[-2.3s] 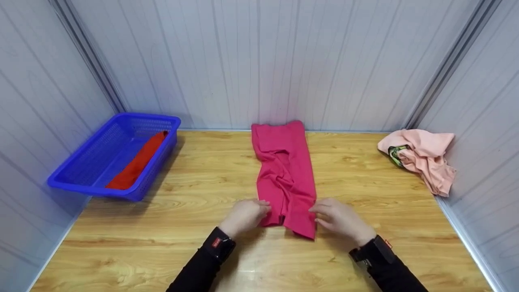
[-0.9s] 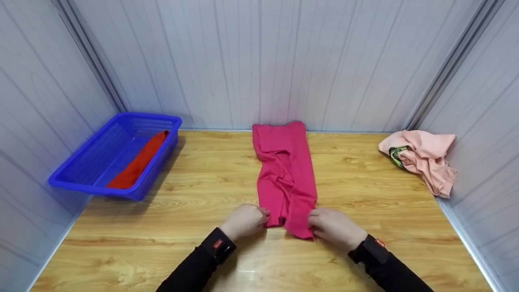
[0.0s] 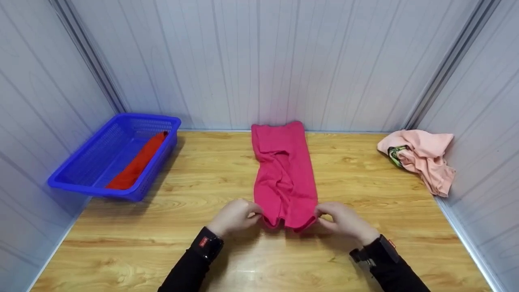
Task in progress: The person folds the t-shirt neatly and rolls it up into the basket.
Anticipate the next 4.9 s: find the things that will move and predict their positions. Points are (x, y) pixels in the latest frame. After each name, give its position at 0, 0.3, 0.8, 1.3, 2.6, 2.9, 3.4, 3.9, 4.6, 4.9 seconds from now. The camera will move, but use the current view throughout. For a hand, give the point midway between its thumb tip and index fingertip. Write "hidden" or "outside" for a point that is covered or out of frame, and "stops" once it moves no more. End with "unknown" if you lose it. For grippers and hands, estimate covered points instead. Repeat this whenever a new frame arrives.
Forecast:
left hand: (259, 215) (254, 210) (249, 207) (250, 210) (250, 190) (249, 189) (250, 190) (241, 181) (259, 203) (260, 208)
right hand: (314, 218) (318, 213) (322, 209) (324, 210) (316, 192) (315, 191) (316, 192) (321, 189) (306, 203) (303, 209)

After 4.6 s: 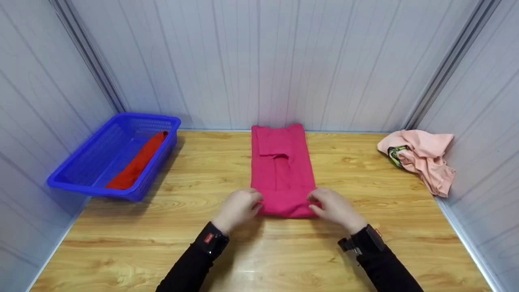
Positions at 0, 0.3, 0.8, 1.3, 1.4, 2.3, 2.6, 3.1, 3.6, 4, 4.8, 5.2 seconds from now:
left hand: (259, 203) (260, 208) (258, 210) (256, 209) (255, 210) (254, 210) (254, 213) (256, 220) (256, 224) (257, 221) (255, 210) (254, 209)
right hand: (306, 203) (303, 209) (302, 211) (303, 212) (303, 212) (306, 211) (308, 214) (310, 221) (310, 225) (311, 222) (310, 211) (308, 208)

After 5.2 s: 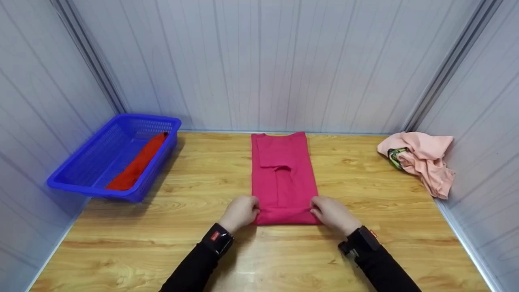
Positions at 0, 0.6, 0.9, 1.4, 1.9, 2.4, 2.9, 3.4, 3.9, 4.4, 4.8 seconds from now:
right hand: (309, 210) (307, 205) (298, 212) (300, 215) (301, 215) stops

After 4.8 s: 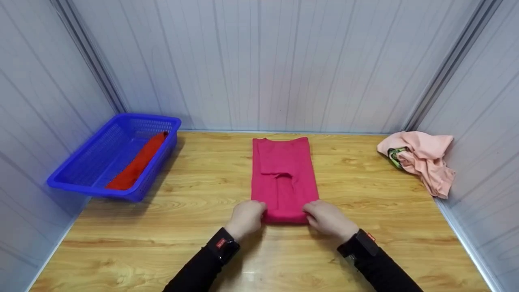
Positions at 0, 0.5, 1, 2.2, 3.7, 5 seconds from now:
left hand: (256, 216) (257, 213) (258, 209) (258, 204) (260, 211) (260, 213)

